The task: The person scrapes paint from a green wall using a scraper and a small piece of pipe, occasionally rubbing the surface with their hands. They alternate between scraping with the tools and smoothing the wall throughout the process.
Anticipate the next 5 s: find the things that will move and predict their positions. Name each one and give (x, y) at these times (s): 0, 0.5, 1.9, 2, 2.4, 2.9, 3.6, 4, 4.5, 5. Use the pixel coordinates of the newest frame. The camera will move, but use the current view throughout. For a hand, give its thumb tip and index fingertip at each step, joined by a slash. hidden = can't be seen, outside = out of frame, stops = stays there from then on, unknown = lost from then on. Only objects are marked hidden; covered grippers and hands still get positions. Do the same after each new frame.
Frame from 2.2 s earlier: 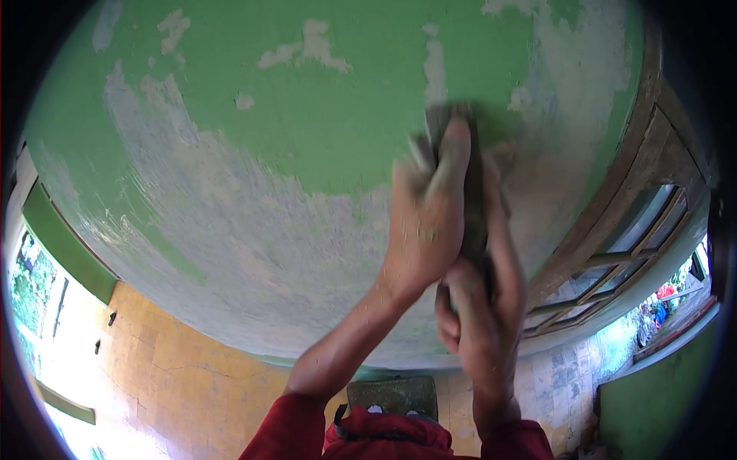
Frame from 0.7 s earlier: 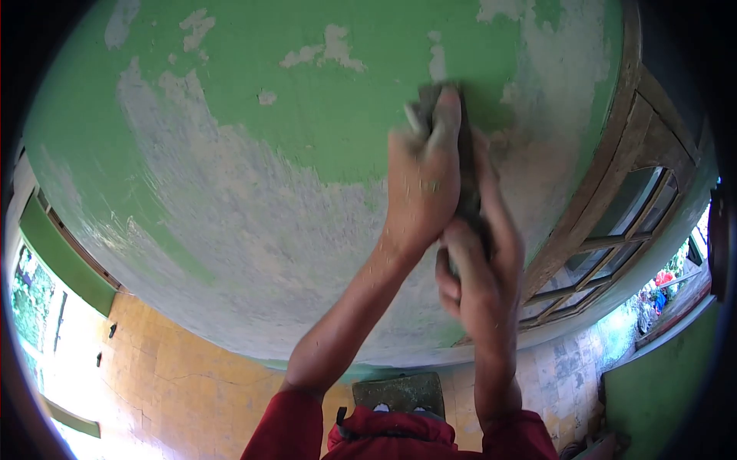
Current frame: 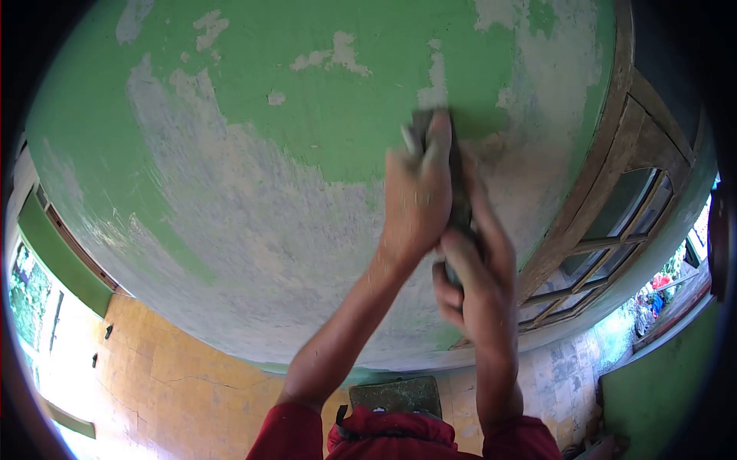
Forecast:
metal scraper with dark green handle: (457, 201) (464, 154) (441, 211) (453, 175) (472, 165) (463, 194) (472, 162) (466, 178) (466, 147) (452, 157)
small grey piece of pipe: (411, 143) (409, 75) (392, 157) (399, 111) (425, 110) (422, 148) (422, 105) (420, 124) (411, 85) (398, 97)
left hand: (441, 106)/(460, 139) (438, 77)/(460, 114) (416, 118)/(436, 140) (421, 94)/(442, 121) (449, 107)/(475, 138) (445, 116)/(471, 147) (452, 92)/(479, 124) (448, 91)/(476, 125) (440, 73)/(463, 102) (428, 85)/(453, 120)
right hand: (453, 227)/(465, 153) (463, 198)/(467, 124) (440, 238)/(447, 161) (451, 223)/(457, 148) (463, 218)/(474, 147) (462, 226)/(471, 152) (464, 212)/(471, 135) (463, 204)/(471, 130) (465, 190)/(469, 118) (456, 194)/(451, 123)

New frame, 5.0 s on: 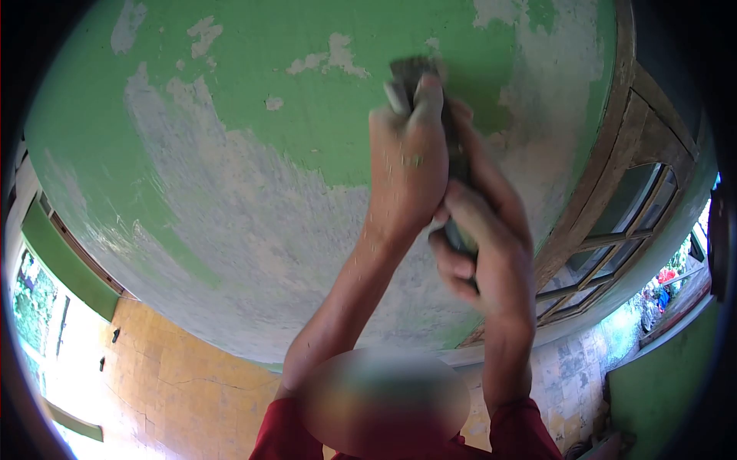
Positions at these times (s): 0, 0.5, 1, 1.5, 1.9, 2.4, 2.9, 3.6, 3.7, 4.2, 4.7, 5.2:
metal scraper with dark green handle: (454, 159) (458, 171) (464, 198) (463, 227) (479, 184) (473, 222) (478, 161) (480, 185) (480, 148) (494, 390) (473, 366) (430, 317)
small grey piece of pipe: (397, 99) (405, 115) (421, 158) (425, 192) (428, 129) (430, 176) (424, 94) (426, 124) (420, 76) hidden hidden hidden
left hand: (427, 85)/(454, 121) (436, 85)/(462, 117) (450, 150)/(464, 179) (452, 159)/(467, 187) (462, 128)/(470, 157) (457, 141)/(469, 164) (465, 100)/(478, 130) (461, 75)/(470, 111) (460, 67)/(466, 103) (346, 404)/(346, 395) (337, 419)/(333, 418) (379, 340)/(382, 338)
right hand: (457, 198)/(452, 123) (461, 198)/(455, 126) (466, 243)/(463, 181) (466, 249)/(463, 188) (481, 226)/(473, 161) (479, 238)/(473, 174) (484, 200)/(474, 131) (492, 186)/(477, 124) (491, 171)/(477, 116) (483, 411)/(487, 406) (456, 445)/(458, 445) (454, 364)/(451, 333)

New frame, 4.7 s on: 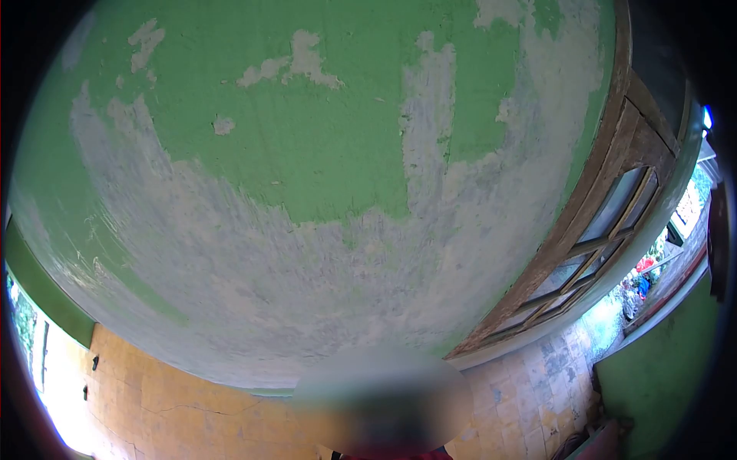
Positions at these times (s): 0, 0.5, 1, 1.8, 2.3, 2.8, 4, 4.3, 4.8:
metal scraper with dark green handle: (461, 383) (414, 344) (462, 271) (450, 264) (456, 264) (464, 263) (468, 256) (456, 259) (461, 262)
small grey piece of pipe: hidden hidden (407, 282) (397, 249) (393, 247) (400, 240) (390, 272) (403, 256) (411, 244)
left hand: (326, 442)/(322, 442) (363, 373)/(365, 369) (435, 271)/(469, 224) (439, 224)/(465, 198) (443, 217)/(471, 193) (450, 224)/(469, 195) (440, 268)/(483, 231) (443, 248)/(472, 212) (453, 226)/(470, 198)
right hand: (451, 456)/(453, 456) (444, 391)/(438, 359) (479, 315)/(468, 245) (462, 300)/(452, 241) (470, 292)/(458, 233) (472, 299)/(460, 243) (483, 299)/(490, 249) (454, 304)/(475, 246) (466, 312)/(466, 257)

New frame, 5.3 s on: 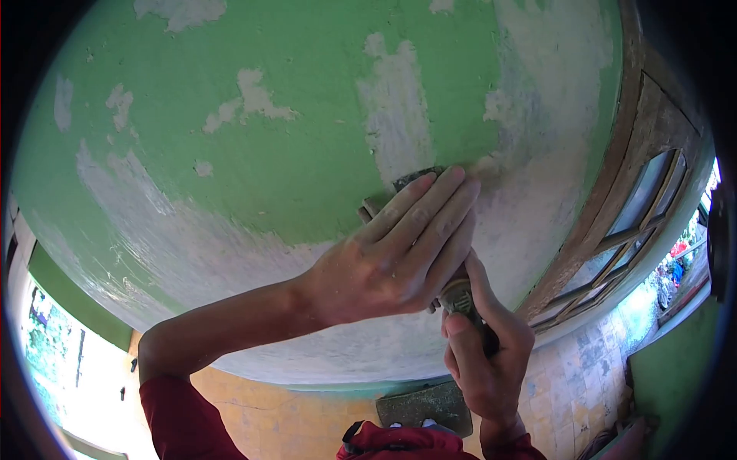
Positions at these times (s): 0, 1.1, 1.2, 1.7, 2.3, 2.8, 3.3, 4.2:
metal scraper with dark green handle: (451, 276) (461, 254) (466, 236) (466, 234) (479, 154) (499, 354) (483, 357) (446, 363)
small grey piece of pipe: (397, 258) (400, 242) (399, 220) (398, 217) (393, 134) (339, 365) (359, 371) (402, 381)
left hand: (448, 230)/(463, 197) (452, 197)/(472, 167) (453, 190)/(473, 160) (456, 177)/(472, 137) (439, 115)/(472, 65) (348, 372)/(348, 362) (339, 432)/(338, 425) (405, 369)/(415, 372)
right hand: (455, 320)/(461, 262) (472, 304)/(474, 232) (477, 294)/(477, 217) (481, 286)/(481, 211) (497, 212)/(488, 125) (491, 373)/(500, 360) (458, 438)/(466, 431) (468, 375)/(459, 357)

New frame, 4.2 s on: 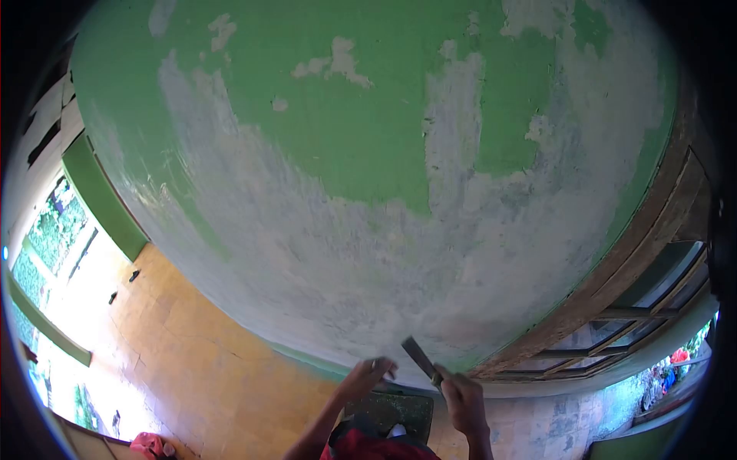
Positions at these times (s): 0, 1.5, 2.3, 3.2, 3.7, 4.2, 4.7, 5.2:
metal scraper with dark green handle: (427, 366) (439, 243) (428, 240) (418, 268) (418, 274) (416, 277) (407, 262) (422, 232)
small grey piece of pipe: (380, 370) (410, 180) (402, 162) (391, 209) (386, 216) (386, 219) (382, 209) (386, 171)
left hand: (388, 359)/(395, 367) (436, 163)/(457, 230) (432, 138)/(454, 193) (424, 174)/(442, 228) (408, 186)/(436, 235) (411, 198)/(435, 250) (407, 180)/(430, 231) (423, 150)/(440, 185)
right hand: (442, 385)/(441, 365) (421, 285)/(418, 266) (412, 266)/(405, 261) (397, 301)/(399, 293) (403, 307)/(407, 276) (403, 312)/(401, 285) (386, 292)/(393, 267) (389, 287)/(396, 255)

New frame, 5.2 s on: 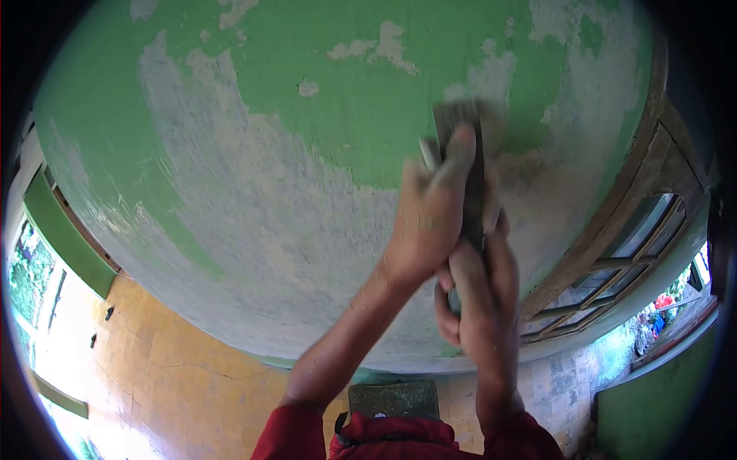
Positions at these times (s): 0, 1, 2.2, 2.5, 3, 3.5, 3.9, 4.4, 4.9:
metal scraper with dark green handle: (471, 209) (467, 235) (479, 208) (485, 188) (493, 204) (535, 153) (548, 165) (556, 190) (568, 167)
small grey piece of pipe: (431, 155) (434, 192) (433, 126) (435, 109) (447, 119) (490, 53) (502, 70) (518, 115) (515, 76)
left hand: (469, 134)/(482, 165) (464, 158)/(480, 205) (469, 101)/(491, 153) (476, 75)/(493, 128) (488, 100)/(501, 150) (525, 52)/(539, 100) (538, 55)/(547, 101) (552, 95)/(562, 145) (549, 53)/(568, 103)
right hand: (446, 267)/(440, 236) (458, 263)/(447, 250) (480, 220)/(460, 212) (480, 211)/(463, 203) (494, 213)/(477, 198) (547, 164)/(520, 146) (576, 162)/(542, 135) (557, 218)/(541, 186) (583, 174)/(565, 143)

